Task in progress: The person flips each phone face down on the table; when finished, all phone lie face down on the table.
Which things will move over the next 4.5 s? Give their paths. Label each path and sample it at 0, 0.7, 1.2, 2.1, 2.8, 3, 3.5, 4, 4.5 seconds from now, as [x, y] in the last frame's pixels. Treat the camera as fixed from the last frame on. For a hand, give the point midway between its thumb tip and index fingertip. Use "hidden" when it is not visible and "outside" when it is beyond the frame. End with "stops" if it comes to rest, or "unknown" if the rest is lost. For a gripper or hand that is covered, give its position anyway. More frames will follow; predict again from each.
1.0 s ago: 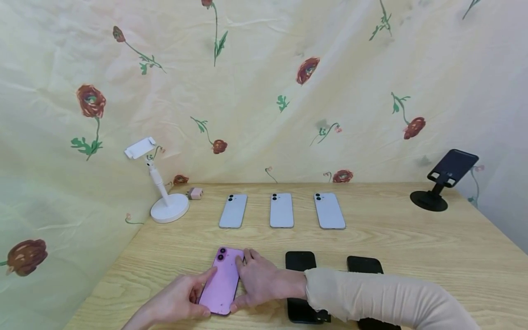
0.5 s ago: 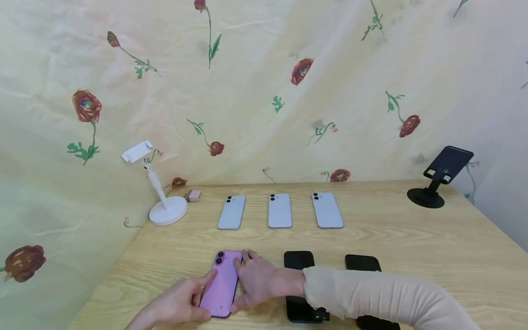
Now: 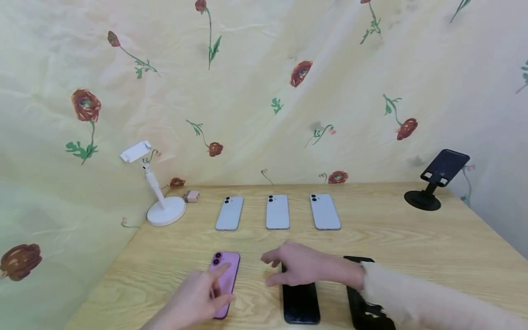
blue phone: [300, 289] [300, 289] [300, 289] [300, 285] [299, 284] [299, 283] [298, 281] [296, 279] [293, 278]
left hand: [242, 280] [297, 288] [310, 297] [309, 302] [309, 300] [309, 299] [307, 296] [307, 292] [304, 289]
right hand: [271, 272] [324, 272] [318, 278] [316, 277] [316, 275] [315, 275] [314, 272] [312, 267] [307, 264]

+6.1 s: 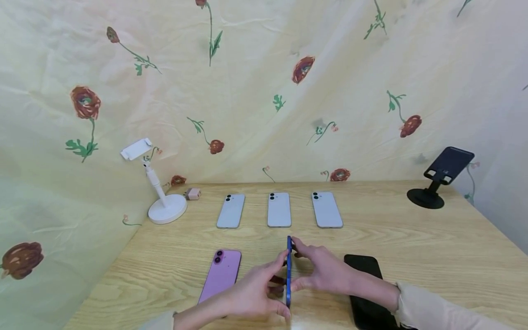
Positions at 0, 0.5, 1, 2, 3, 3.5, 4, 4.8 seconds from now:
blue phone: [289, 275] [286, 274] [285, 274] [279, 275] stops
left hand: [300, 279] [297, 273] [295, 273] [280, 275] [281, 281] [280, 286] [287, 286] [364, 297]
right hand: [298, 259] [296, 263] [293, 268] [294, 278] [296, 278] [297, 279] [309, 267] [393, 280]

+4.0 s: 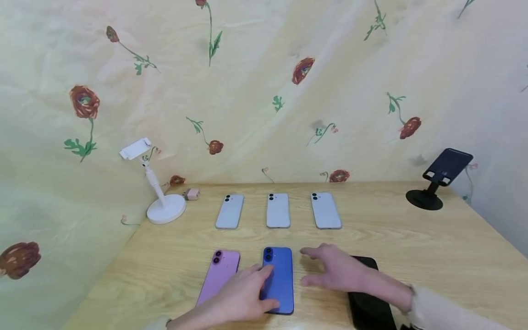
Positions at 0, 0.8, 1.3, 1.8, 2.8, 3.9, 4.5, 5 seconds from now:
pink phone: [369, 293] [369, 293] [369, 293] [366, 293] [366, 290] [359, 285] [354, 284] [352, 284]
left hand: [286, 287] [363, 298] [375, 302] [378, 311] [375, 306] [371, 293] stops
right hand: [308, 268] [392, 282] [383, 283] [383, 283] [386, 280] [373, 271] [364, 271] [362, 274]

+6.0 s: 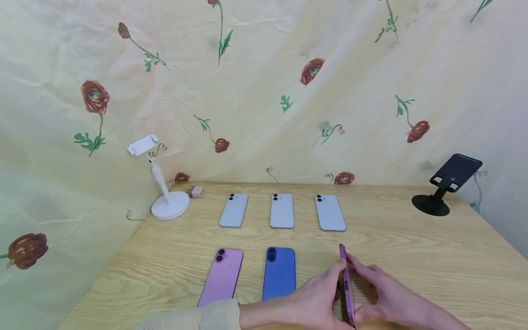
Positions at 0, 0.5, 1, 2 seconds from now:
left hand: [361, 293] [358, 293] [353, 294] [346, 300]

